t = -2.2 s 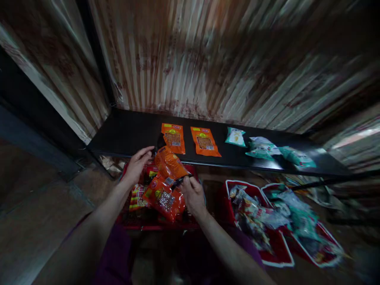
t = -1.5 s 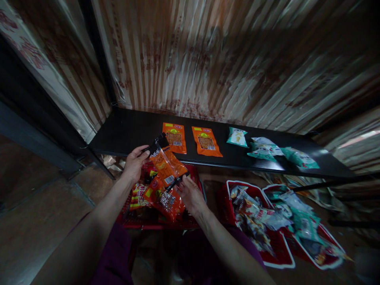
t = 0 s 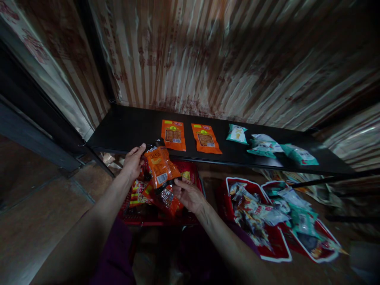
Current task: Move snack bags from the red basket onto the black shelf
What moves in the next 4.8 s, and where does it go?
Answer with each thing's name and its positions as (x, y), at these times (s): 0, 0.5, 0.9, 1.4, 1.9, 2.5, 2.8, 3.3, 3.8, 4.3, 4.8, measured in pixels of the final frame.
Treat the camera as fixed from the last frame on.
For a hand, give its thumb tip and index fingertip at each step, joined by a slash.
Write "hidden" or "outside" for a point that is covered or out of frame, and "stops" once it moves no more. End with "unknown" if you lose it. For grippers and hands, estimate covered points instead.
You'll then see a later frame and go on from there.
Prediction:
orange and black snack bag: (160, 165) (167, 161) (165, 162) (166, 159) (173, 156) (170, 160) (169, 163) (174, 177) (180, 183) (177, 182) (174, 162)
left hand: (148, 144)/(141, 151) (159, 158)/(159, 152) (159, 159)/(161, 153) (158, 159)/(155, 153) (167, 166)/(167, 157) (169, 170)/(163, 158) (164, 169)/(162, 157) (168, 180)/(166, 166) (171, 197)/(177, 178) (169, 200)/(179, 188) (163, 175)/(163, 171)
right hand: (175, 182)/(178, 182) (178, 179)/(183, 180) (174, 181)/(176, 173) (173, 180)/(173, 172) (178, 183)/(176, 168) (160, 194)/(158, 179) (182, 177)/(180, 171) (191, 164)/(185, 165) (193, 166)/(191, 170) (192, 164)/(190, 166) (192, 144)/(192, 153)

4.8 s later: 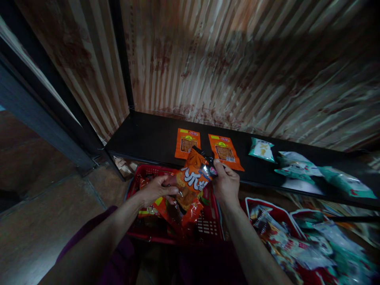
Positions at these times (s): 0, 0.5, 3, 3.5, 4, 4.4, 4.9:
orange and black snack bag: (193, 177) (162, 128) (142, 112) stops
left hand: (180, 191)/(180, 185) (153, 136)/(151, 134) unknown
right hand: (215, 160)/(213, 169) (173, 113)/(174, 116) (143, 111)/(147, 109) (142, 112)/(146, 108) (142, 112)/(146, 110) stops

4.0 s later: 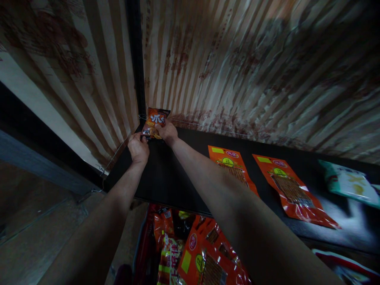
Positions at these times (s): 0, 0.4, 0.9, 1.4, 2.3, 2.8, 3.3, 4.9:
orange and black snack bag: (163, 225) (163, 225) (163, 225) (163, 225) (163, 225) (161, 224) hidden (180, 259)
right hand: (156, 125)/(161, 122) (157, 124)/(161, 122) (157, 124)/(160, 122) (157, 127)/(161, 124) outside/(170, 271) outside unknown

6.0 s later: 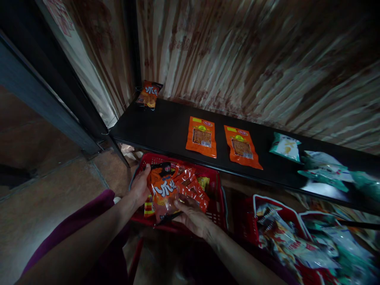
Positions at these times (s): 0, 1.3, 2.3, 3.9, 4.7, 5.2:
orange and black snack bag: (164, 192) (167, 185) (168, 184) (165, 183) (163, 184) (166, 185)
left hand: (150, 165)/(157, 166) (158, 165)/(166, 168) (164, 165)/(171, 169) unknown
right hand: (175, 202)/(173, 194) (172, 206)/(172, 196) (170, 203)/(171, 192) (168, 206)/(169, 207) (177, 202)/(179, 198) (179, 205)/(180, 199)

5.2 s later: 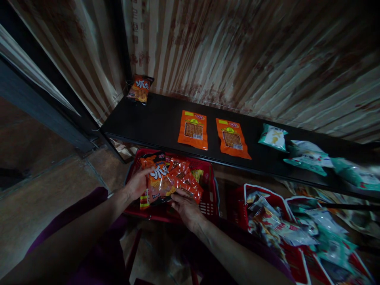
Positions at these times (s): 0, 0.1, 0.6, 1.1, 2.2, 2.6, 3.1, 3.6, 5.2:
orange and black snack bag: (159, 178) (160, 176) (155, 178) (166, 197) (163, 179) (165, 176) (159, 178) (158, 185) (167, 195)
left hand: (156, 170)/(159, 164) (159, 177)/(160, 166) (157, 199)/(156, 176) unknown
right hand: (171, 195)/(173, 190) (172, 194)/(174, 190) (175, 188)/(171, 183) (180, 175)/(180, 180) (167, 193)/(166, 179) (169, 189)/(169, 179) (164, 195)/(167, 176) (158, 208)/(158, 184) (180, 172)/(180, 176)

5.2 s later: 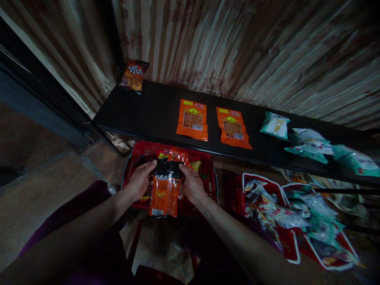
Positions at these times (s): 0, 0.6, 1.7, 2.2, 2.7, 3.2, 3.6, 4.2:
orange and black snack bag: (166, 188) (174, 191) (166, 183) (161, 177) (158, 170) (158, 170) (160, 169) (158, 172)
left hand: (159, 161)/(159, 164) (171, 188)/(173, 175) (160, 182)/(163, 173) (158, 173)/(159, 166) (152, 166)/(153, 161) (153, 165)/(152, 160) (149, 162)/(151, 160) (151, 165)/(151, 162)
right hand: (179, 164)/(179, 168) (184, 163)/(183, 168) (174, 171)/(174, 171) (172, 175)/(171, 171) (171, 180)/(174, 174) (166, 185)/(168, 181) (169, 184)/(173, 177) (170, 187)/(172, 162)

